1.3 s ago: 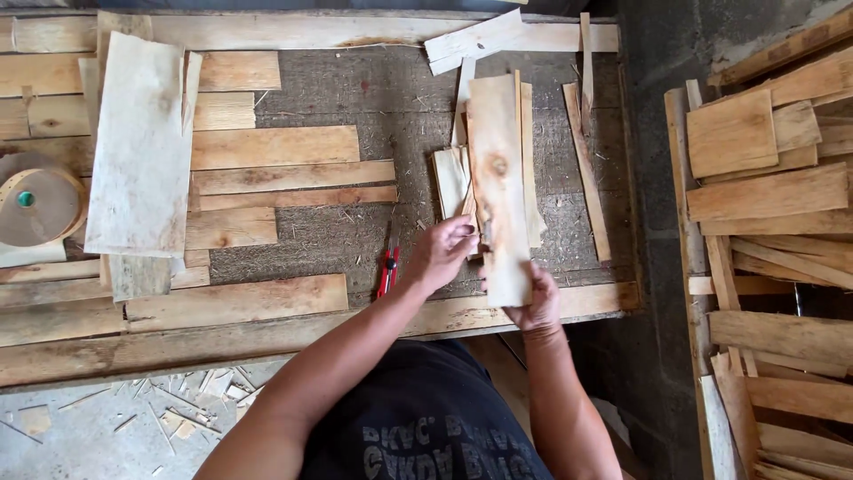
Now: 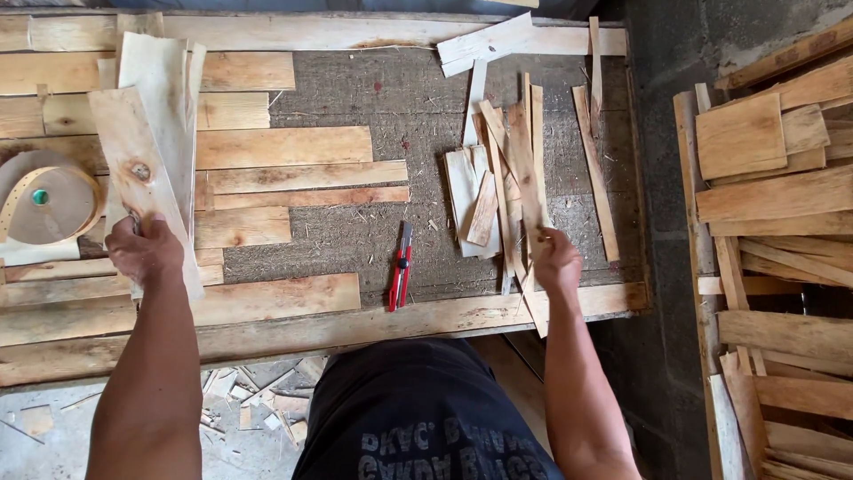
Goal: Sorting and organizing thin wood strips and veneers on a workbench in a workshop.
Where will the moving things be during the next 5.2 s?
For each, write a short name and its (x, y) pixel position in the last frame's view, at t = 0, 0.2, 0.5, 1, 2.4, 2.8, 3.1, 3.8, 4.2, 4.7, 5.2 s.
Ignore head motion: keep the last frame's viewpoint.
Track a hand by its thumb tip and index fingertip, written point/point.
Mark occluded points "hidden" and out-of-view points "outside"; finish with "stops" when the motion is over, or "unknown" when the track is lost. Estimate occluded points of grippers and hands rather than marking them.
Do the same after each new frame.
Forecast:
wide veneer plank with a knot: (144, 191) (149, 190) (158, 189) (241, 175) stops
bundle of long narrow wood strips: (528, 180) (555, 160) (545, 158) (610, 144) (563, 196) (616, 195) (561, 203) (613, 203) (692, 194) (641, 188) outside
large white veneer sheet: (157, 133) (161, 135) (165, 138) (259, 131) stops
stack of short white veneer pieces: (468, 200) (468, 200) (468, 200) (468, 200) (468, 200) (468, 200) (468, 200) (493, 191) (501, 204) stops
left hand: (153, 216)/(141, 224) (174, 219)/(136, 224) (170, 230)/(124, 229) (283, 212)/(237, 192) (533, 242)/(533, 262) (516, 225)/(514, 229) (519, 210)/(520, 202) (515, 214)/(504, 199) (733, 239)/(706, 195) (707, 222)/(672, 211) (679, 228)/(651, 205)
right hand: (554, 244)/(544, 233) (577, 223)/(573, 213) (523, 207)/(562, 190) (605, 211)/(615, 183) (564, 249)/(573, 241) (616, 260)/(620, 249) (547, 273)/(573, 267) (611, 277)/(624, 267) (621, 233)/(615, 211) (625, 229)/(622, 211) outside

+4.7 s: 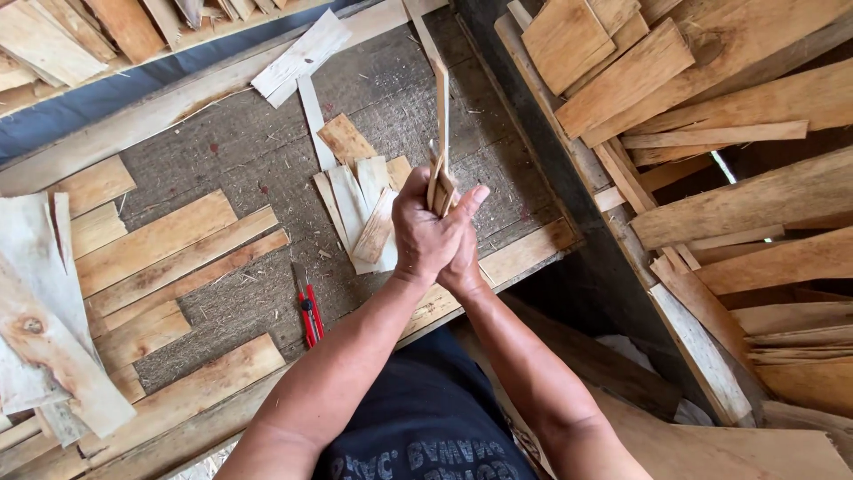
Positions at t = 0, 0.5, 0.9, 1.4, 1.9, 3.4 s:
bundle of long narrow wood strips: (441, 167) (755, 109) (765, 87) (718, 82) stops
stack of short white veneer pieces: (357, 211) (357, 211) (357, 211) (357, 211) (357, 211) (357, 229)
small brown veneer scrap: (399, 173) (399, 173) (399, 173) (399, 173) (399, 173) (424, 192)
left hand: (487, 200)/(454, 195) (456, 216)/(437, 191) (444, 239)/(435, 226) (437, 243)/(428, 230) (338, 237)/(327, 233) (339, 240)/(316, 230)
right hand: (427, 221)/(433, 196) (784, 65)/(818, 47) (771, 52)/(817, 45) (753, 64)/(847, 77) (714, 128)/(775, 133) (431, 222)/(434, 191)

